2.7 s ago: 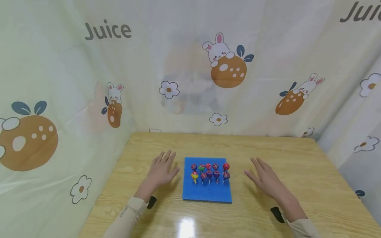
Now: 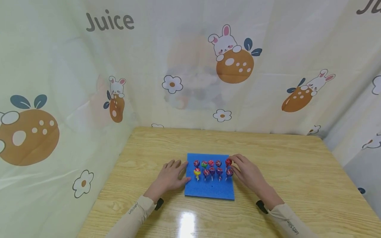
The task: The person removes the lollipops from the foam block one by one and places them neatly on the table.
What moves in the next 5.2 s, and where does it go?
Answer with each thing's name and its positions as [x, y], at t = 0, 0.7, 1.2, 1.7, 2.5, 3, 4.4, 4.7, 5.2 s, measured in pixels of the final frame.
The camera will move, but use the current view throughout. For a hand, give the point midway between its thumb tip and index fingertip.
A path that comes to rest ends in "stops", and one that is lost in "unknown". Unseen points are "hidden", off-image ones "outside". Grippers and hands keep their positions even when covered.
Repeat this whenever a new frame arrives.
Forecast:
red lollipop: [229, 163] [231, 158] [237, 154] [240, 162] [240, 174] stops
right hand: [234, 162] [237, 156] [242, 153] [245, 160] [245, 172] [245, 172] [245, 170] [244, 167] [242, 166]

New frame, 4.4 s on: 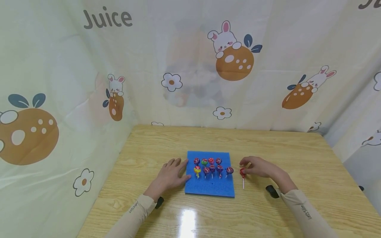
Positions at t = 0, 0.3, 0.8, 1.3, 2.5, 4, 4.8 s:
right hand: [245, 167] [244, 165] [242, 164] [237, 169] [233, 169] [233, 165] [237, 164]

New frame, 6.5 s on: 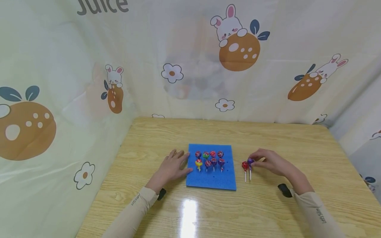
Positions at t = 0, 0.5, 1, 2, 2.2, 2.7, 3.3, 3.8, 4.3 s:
right hand: [254, 160] [256, 163] [255, 164] [254, 162] [254, 162] [253, 159] [247, 158] [237, 155] [228, 154]

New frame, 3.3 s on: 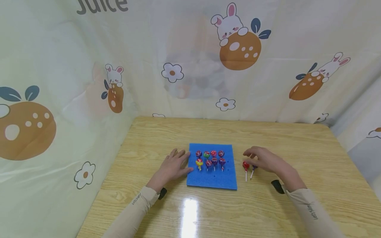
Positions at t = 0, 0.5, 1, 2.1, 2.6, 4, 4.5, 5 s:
purple lollipop: [221, 154] [221, 154] [221, 154] [220, 154] [221, 152] [231, 157] [239, 156] [246, 157]
right hand: [248, 157] [237, 155] [229, 154] [225, 154] [226, 151] [235, 156] [242, 155] [249, 156]

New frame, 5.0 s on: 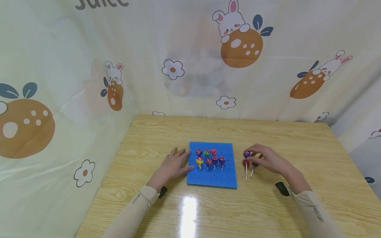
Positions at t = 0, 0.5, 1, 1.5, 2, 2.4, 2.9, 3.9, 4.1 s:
purple lollipop: [246, 155] [257, 157] [266, 164] [263, 165] [263, 166] [265, 165] [266, 165] hidden hidden
right hand: [250, 154] [261, 157] [268, 165] [267, 166] [267, 166] [267, 164] [266, 162] [257, 160] [255, 160]

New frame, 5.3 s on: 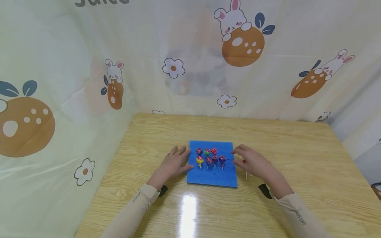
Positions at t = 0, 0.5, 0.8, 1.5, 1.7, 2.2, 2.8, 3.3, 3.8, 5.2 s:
purple lollipop: [222, 159] [222, 159] [222, 159] [222, 158] [222, 158] [225, 156] [227, 161] [227, 159] [232, 160] [256, 162]
right hand: [236, 157] [227, 159] [226, 159] [226, 158] [226, 157] [229, 157] [231, 161] [231, 159] [235, 160] [259, 161]

